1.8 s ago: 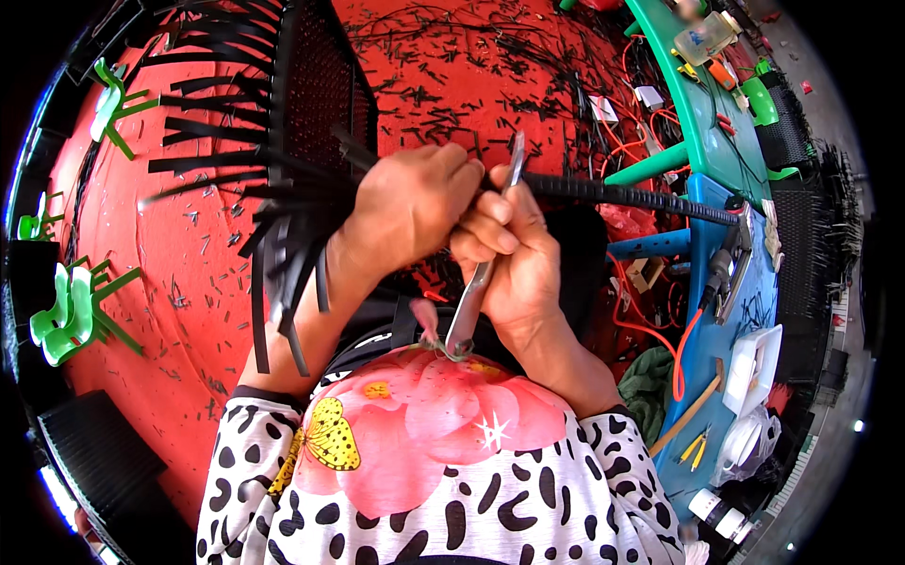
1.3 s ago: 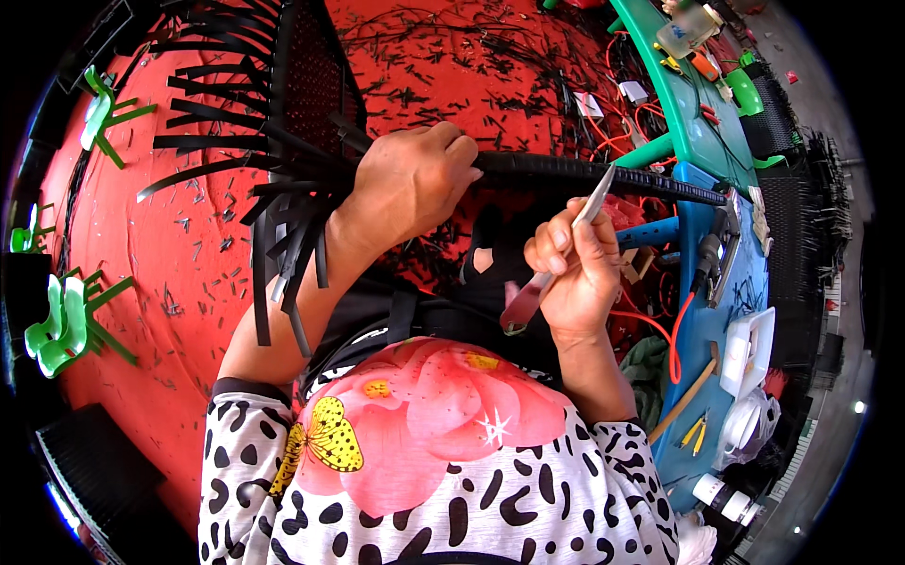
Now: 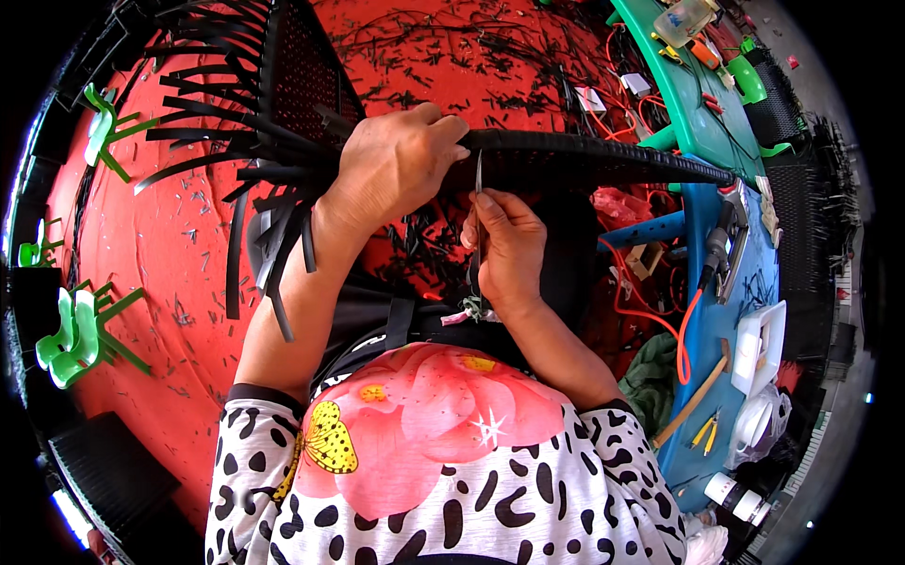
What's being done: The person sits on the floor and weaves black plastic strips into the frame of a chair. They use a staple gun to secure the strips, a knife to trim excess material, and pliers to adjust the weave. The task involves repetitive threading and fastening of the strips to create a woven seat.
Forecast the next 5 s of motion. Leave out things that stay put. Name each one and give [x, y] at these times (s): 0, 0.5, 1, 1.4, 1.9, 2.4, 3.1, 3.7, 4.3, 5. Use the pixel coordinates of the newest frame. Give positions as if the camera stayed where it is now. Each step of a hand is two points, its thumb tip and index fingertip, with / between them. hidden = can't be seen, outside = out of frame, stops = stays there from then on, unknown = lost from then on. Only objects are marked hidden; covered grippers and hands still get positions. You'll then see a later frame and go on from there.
black woven chair frame: [328, 138] [330, 154] [330, 168] [337, 155] [336, 151] [329, 139] [330, 129] [339, 131] [394, 179] [466, 178]
flat metal weaving knife: [477, 237] [479, 251] [484, 280] [481, 286] [535, 267] [508, 263] [503, 252] [504, 259] [527, 273] [636, 291]
left hand: [455, 153]/[456, 127] [457, 169]/[459, 142] [456, 184]/[460, 157] [446, 182]/[456, 148] [467, 179]/[454, 148] [465, 152]/[442, 134] [447, 146]/[465, 113] [475, 147]/[462, 127] [480, 138]/[479, 133] [468, 130]/[462, 114]
right hand: [481, 195]/[471, 195] [494, 204]/[481, 214] [501, 206]/[482, 220] [487, 183]/[469, 195] [544, 190]/[512, 190] [502, 209]/[479, 208] [485, 194]/[467, 196] [485, 202]/[467, 203] [505, 214]/[486, 214] [637, 229]/[622, 224]

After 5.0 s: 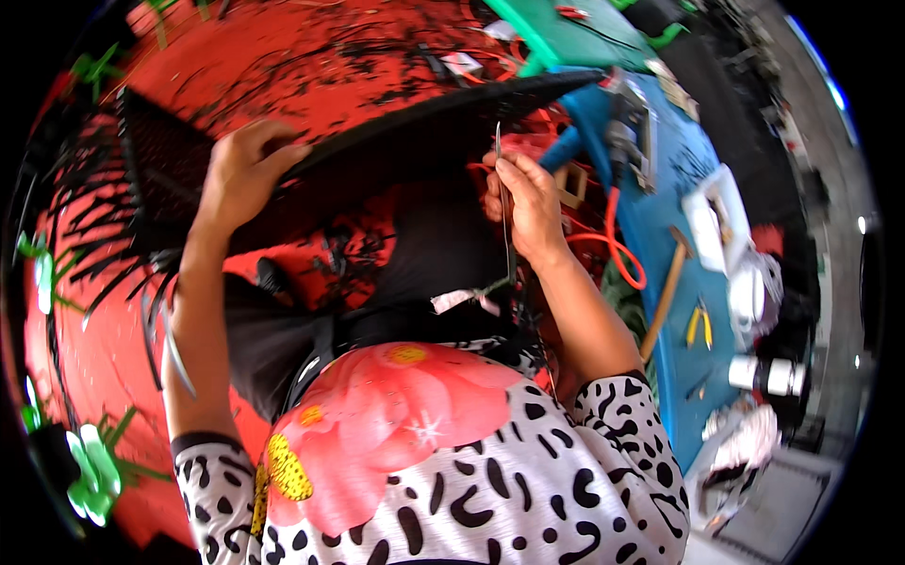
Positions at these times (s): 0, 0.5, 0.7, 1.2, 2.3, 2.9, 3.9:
black woven chair frame: [311, 191] [159, 245] [159, 245] [173, 249] [180, 266] [176, 260] [175, 242]
flat metal weaving knife: [506, 219] [656, 287] [656, 287] [656, 287] hidden hidden hidden
left hand: [295, 148]/[289, 135] [223, 150]/[238, 108] [219, 152]/[245, 102] [373, 265]/[363, 243] [330, 192]/[310, 188] [330, 204]/[314, 189] [307, 212]/[308, 180]
right hand: [507, 158]/[492, 161] [700, 228]/[709, 224] [576, 156]/[578, 131] [297, 191]/[302, 170] [306, 164]/[345, 191] [283, 111]/[316, 114] [322, 130]/[306, 132]

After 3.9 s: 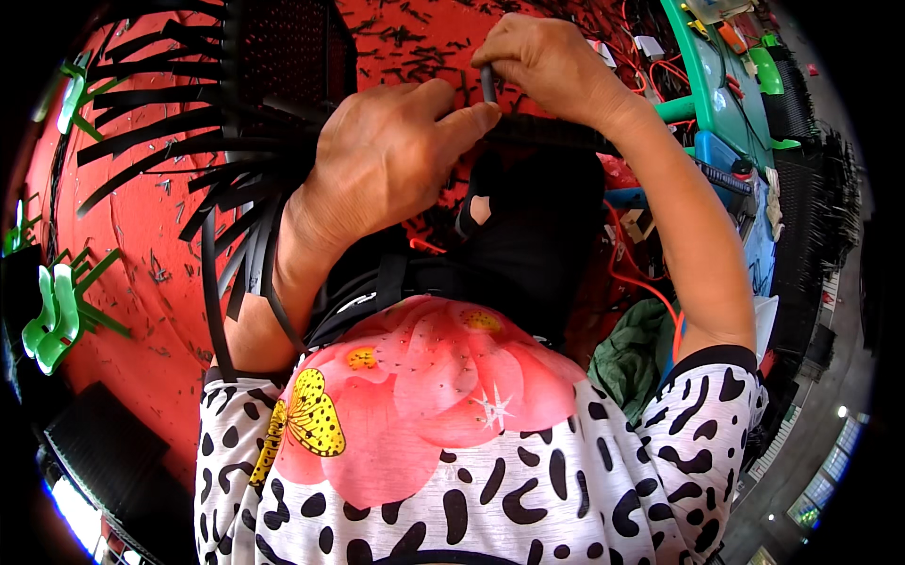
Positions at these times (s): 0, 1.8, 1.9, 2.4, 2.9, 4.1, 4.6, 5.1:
black woven chair frame: [304, 106] [294, 126] [277, 126] [270, 94] [348, 173] [354, 223] [351, 178] [316, 131]
black plastic strip: [488, 85] hidden hidden [490, 32] [491, 211] [490, 261] [470, 217] [458, 116]
left hand: [456, 140]/[482, 110] [465, 118]/[497, 84] [456, 106]/[486, 70] [461, 84]/[492, 58] [429, 280]/[470, 244] [455, 330]/[469, 298] [431, 281]/[464, 242] [426, 155]/[464, 132]
right hand: [499, 60]/[478, 52] [490, 54]/[475, 40] [488, 47]/[470, 34] [495, 28]/[478, 21] [520, 169]/[499, 149] [488, 243]/[473, 237] [464, 210]/[449, 210] [455, 132]/[440, 131]

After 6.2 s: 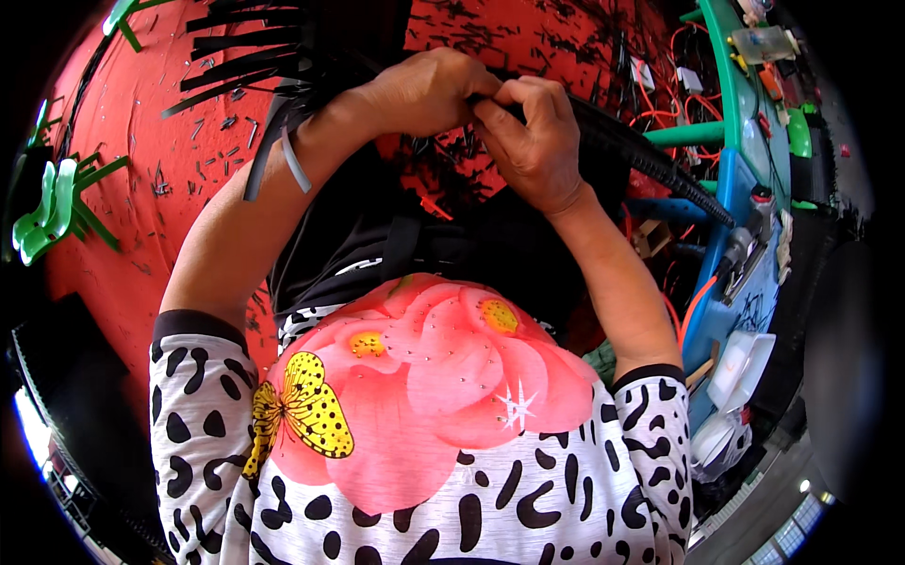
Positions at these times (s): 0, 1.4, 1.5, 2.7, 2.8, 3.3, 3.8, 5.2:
black woven chair frame: [361, 64] [357, 66] [358, 66] [369, 53] [366, 54] [360, 61] [466, 37] [532, 66]
black plastic strip: [495, 105] [504, 113] [504, 113] [504, 111] [502, 115] [500, 97] outside hidden
left hand: [468, 110]/[495, 95] [475, 117]/[510, 93] [480, 118]/[517, 95] [482, 116]/[510, 95] [481, 114]/[507, 94] [480, 114]/[503, 96] [566, 9]/outside outside
right hand: [490, 120]/[487, 109] [505, 114]/[516, 115] [504, 110]/[515, 110] [522, 129]/[532, 99] [509, 137]/[511, 111] [512, 118]/[508, 110] outside [669, 39]/[653, 46]

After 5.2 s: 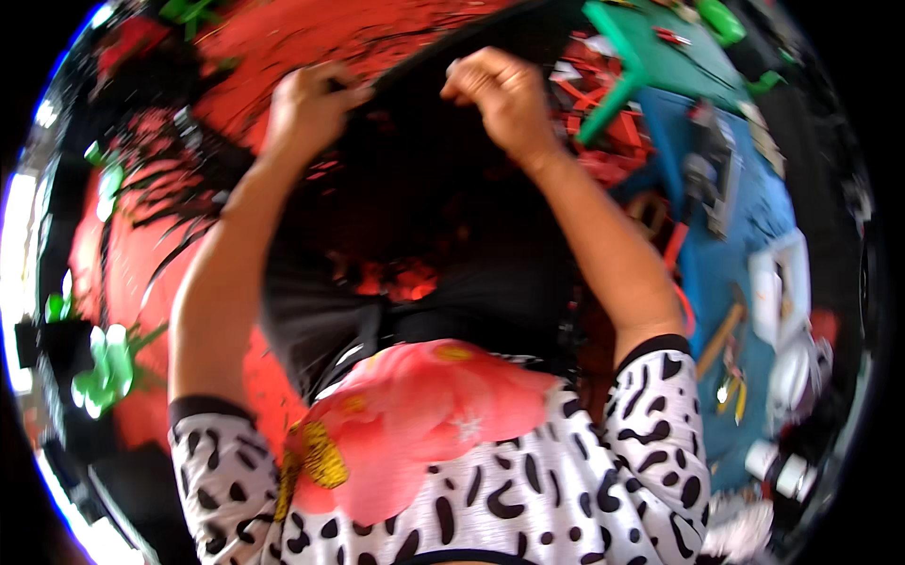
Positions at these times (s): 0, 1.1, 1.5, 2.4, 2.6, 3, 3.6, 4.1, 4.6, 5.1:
black woven chair frame: [396, 162] [361, 157] [351, 163] [342, 169] [343, 170] [342, 166] [341, 169] [342, 167] [344, 167] [353, 165]
gray pneumatic staple gun: [710, 169] [720, 50] outside [462, 174] [465, 172] [459, 175] [450, 174] [458, 184] [462, 186] [485, 162]
right hand: [452, 69]/[454, 82] [711, 72]/[719, 42] [533, 48]/[539, 43] [513, 167]/[435, 176] [514, 169]/[441, 178] [519, 171]/[441, 177] [498, 185]/[450, 183] [483, 200]/[433, 198] [494, 190]/[442, 184] [488, 212]/[472, 198]

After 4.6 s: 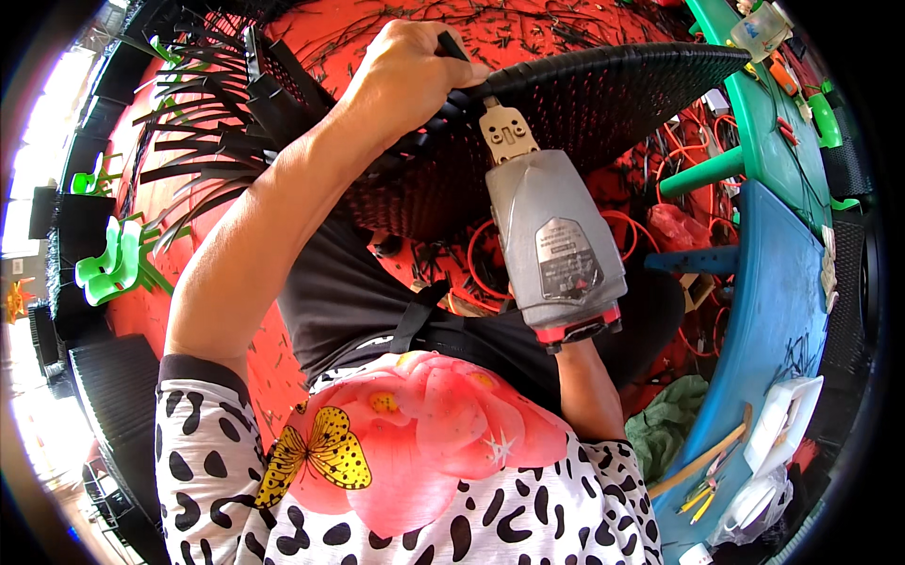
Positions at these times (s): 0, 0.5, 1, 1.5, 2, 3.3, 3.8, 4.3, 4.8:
black woven chair frame: [431, 155] [440, 153] [482, 150] [532, 157] [543, 164] [369, 179] [363, 180] [463, 204] [444, 236]
gray pneumatic staple gun: [552, 226] [589, 218] hidden [810, 270] [789, 333] stops
yellow-handled pliers: [701, 496] [701, 496] [701, 496] [701, 496] hidden [765, 346] [654, 261] [676, 141] [595, 174]
black plastic strip: [451, 47] [458, 42] [424, 64] [389, 91] [369, 90] hidden hidden hidden [459, 144]
left hand: [478, 72]/[464, 79] [485, 69]/[468, 70] [451, 80]/[438, 81] [425, 105]/[415, 107] [407, 104]/[402, 110] [528, 158]/[510, 149] [524, 159]/[507, 146] [497, 130]/[489, 133] [508, 164]/[496, 161]
right hand: [576, 232]/[528, 207] [564, 257]/[553, 235] [821, 139]/[834, 150] [784, 267]/[792, 267] [785, 315]/[806, 316] [790, 358]/[758, 316] [680, 286]/[634, 250] [640, 188]/[687, 118] [617, 204]/[631, 145]

